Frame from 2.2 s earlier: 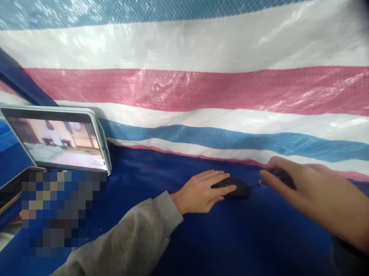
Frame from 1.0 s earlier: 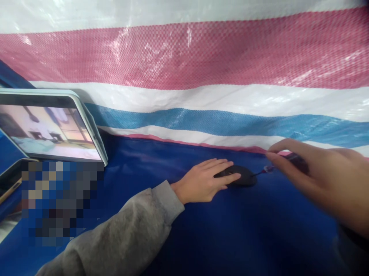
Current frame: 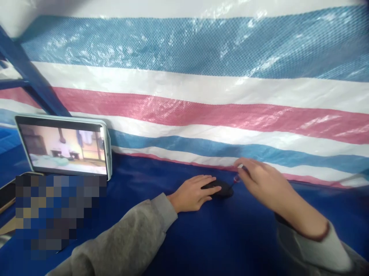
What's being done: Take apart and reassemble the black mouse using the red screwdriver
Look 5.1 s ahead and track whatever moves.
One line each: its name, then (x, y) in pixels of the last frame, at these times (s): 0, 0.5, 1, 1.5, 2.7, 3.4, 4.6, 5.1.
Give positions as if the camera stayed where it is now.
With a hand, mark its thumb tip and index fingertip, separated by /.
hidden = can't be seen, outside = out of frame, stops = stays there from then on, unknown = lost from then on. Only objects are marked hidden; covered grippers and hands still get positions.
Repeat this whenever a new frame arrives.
black computer mouse: (218, 189) (218, 188) (218, 188) (217, 187) (217, 187) (216, 187) (209, 182) (209, 184)
red screwdriver: (238, 178) (237, 177) (237, 177) (237, 177) (236, 178) (237, 173) (218, 210) (218, 210)
left hand: (212, 198)/(221, 189) (212, 198)/(221, 188) (212, 198)/(221, 189) (212, 198)/(221, 188) (212, 198)/(221, 188) (210, 196)/(221, 185) (204, 179)/(210, 172) (202, 180)/(207, 179)
right hand: (239, 167)/(235, 169) (239, 165)/(235, 169) (236, 167)/(233, 169) (238, 167)/(234, 170) (233, 167)/(235, 172) (230, 165)/(239, 173) (213, 191)/(211, 176) (213, 190)/(212, 176)

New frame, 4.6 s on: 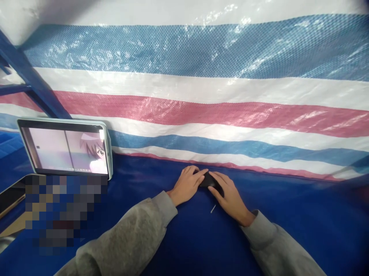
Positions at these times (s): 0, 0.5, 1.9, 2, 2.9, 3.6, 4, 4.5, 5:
left hand: (203, 176)/(208, 169) (201, 178)/(205, 176) (198, 178)/(202, 180) (198, 178)/(202, 179) (197, 178)/(203, 177) (198, 178)/(206, 175) (205, 189)/(208, 175) (207, 187)/(208, 175) (207, 184)/(209, 171)

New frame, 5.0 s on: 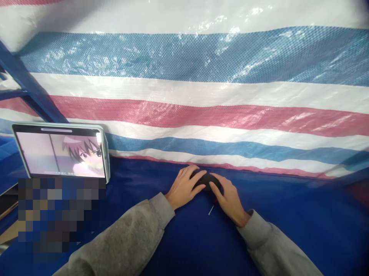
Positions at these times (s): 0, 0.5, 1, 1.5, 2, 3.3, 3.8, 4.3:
red screwdriver: (214, 205) (218, 200) (225, 162) (223, 166) (222, 169) (220, 168) (223, 167) (223, 167)
right hand: (212, 183)/(210, 175) (220, 182)/(221, 180) (228, 154)/(226, 149) (225, 161)/(222, 157) (224, 164)/(221, 161) (224, 163)/(219, 160) (226, 161)/(220, 157) (227, 161)/(222, 157)

